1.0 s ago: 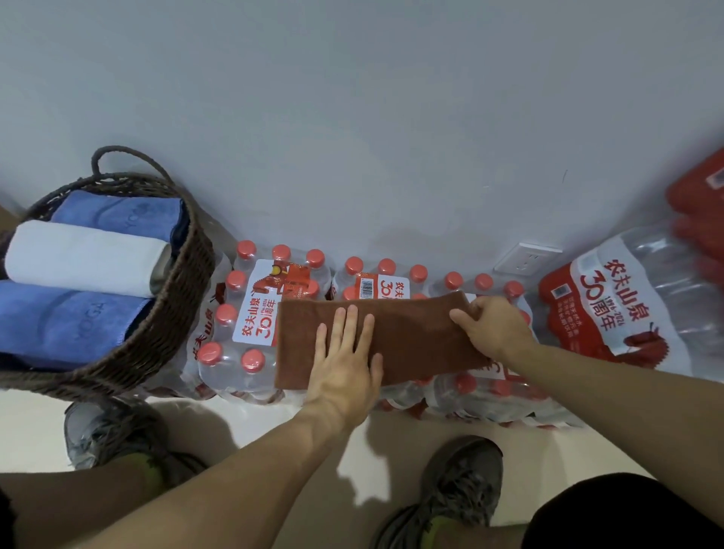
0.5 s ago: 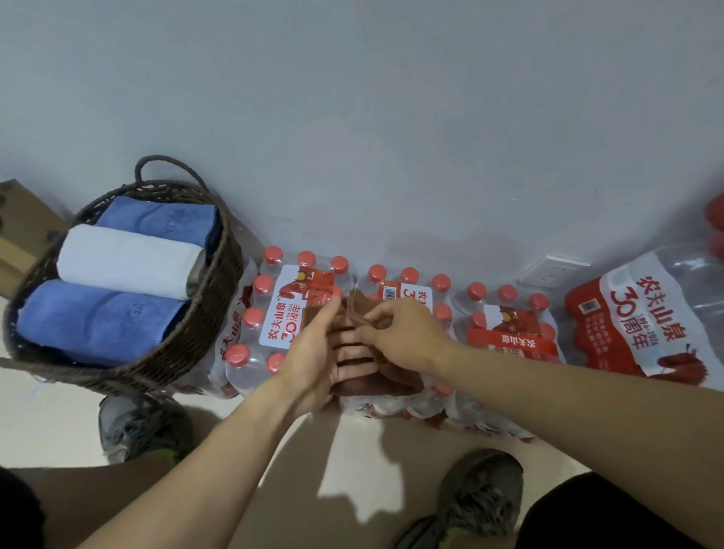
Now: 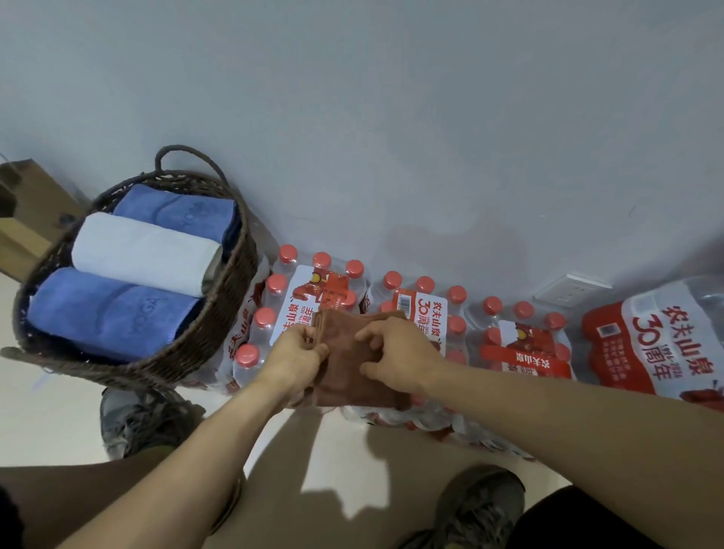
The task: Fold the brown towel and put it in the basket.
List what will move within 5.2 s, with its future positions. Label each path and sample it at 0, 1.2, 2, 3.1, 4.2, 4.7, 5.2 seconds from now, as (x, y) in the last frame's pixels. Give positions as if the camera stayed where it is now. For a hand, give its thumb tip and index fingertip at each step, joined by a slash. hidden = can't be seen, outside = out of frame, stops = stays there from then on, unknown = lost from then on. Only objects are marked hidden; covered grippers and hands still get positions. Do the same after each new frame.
brown towel: (353, 362) (411, 385) (427, 364) (419, 370) (271, 260) (164, 192) (187, 203)
left hand: (323, 343)/(322, 342) (397, 332)/(380, 309) (406, 394)/(400, 380) (396, 347)/(386, 325) (239, 234)/(251, 212) (116, 161)/(127, 148) (166, 205)/(188, 174)
right hand: (359, 364)/(355, 331) (438, 357)/(431, 348) (434, 433)/(433, 386) (440, 360)/(445, 360) (310, 261)/(303, 255) (204, 175)/(210, 155) (190, 222)/(201, 205)

